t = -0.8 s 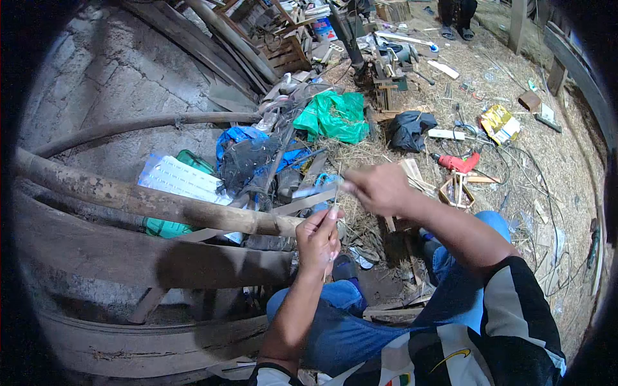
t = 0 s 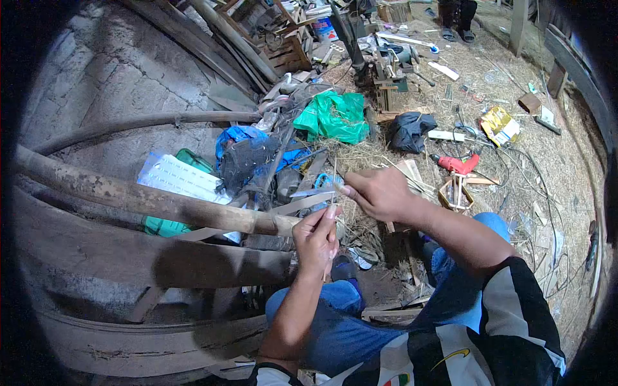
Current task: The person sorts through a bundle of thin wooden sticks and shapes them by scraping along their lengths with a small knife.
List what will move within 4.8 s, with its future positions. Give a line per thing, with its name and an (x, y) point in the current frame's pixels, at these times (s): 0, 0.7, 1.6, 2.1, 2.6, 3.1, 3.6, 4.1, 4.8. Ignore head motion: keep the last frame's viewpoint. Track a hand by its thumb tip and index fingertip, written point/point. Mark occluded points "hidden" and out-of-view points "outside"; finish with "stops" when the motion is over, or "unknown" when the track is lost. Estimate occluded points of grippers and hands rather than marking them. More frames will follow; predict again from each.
thin wooden stick: (334, 201) (331, 194) (328, 201) (331, 205) (331, 203) (331, 205) (346, 207) (330, 187) (334, 188)
small knife: (330, 190) (324, 202) (339, 170) (335, 182) (344, 164) (341, 172) (361, 123) (326, 204) (331, 191)
left hand: (331, 210)/(340, 209) (329, 208)/(337, 208) (329, 211)/(334, 210) (333, 214)/(334, 213) (334, 214)/(332, 214) (333, 215)/(335, 216) (346, 216)/(355, 220) (324, 211)/(337, 215) (327, 211)/(340, 215)
right hand: (344, 190)/(353, 185) (342, 200)/(350, 194) (352, 171)/(360, 168) (349, 181)/(356, 177) (355, 168)/(362, 166) (352, 174)/(364, 175) (359, 143)/(365, 152) (344, 200)/(352, 192) (346, 190)/(359, 187)

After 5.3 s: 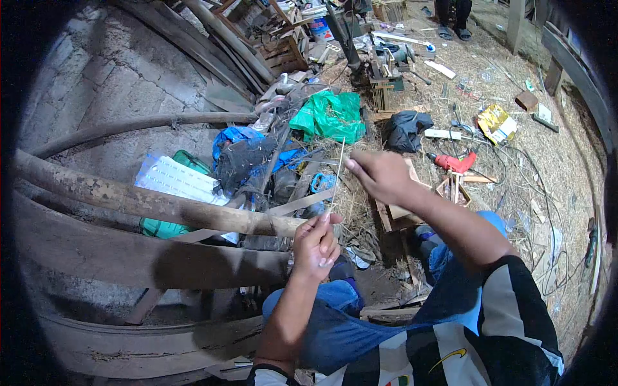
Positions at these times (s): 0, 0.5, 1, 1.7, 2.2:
thin wooden stick: (337, 180) (329, 182) (334, 186) (283, 210) (301, 196)
small knife: (340, 163) (334, 170) (350, 150) (335, 193) (355, 146)
left hand: (322, 215)/(338, 218) (315, 218)/(329, 218) (318, 218)/(331, 222) (297, 208)/(303, 206) (246, 219)/(256, 211)
right hand: (348, 163)/(359, 165) (345, 178)/(353, 174) (355, 152)/(367, 157) (326, 211)/(331, 219) (347, 169)/(347, 179)

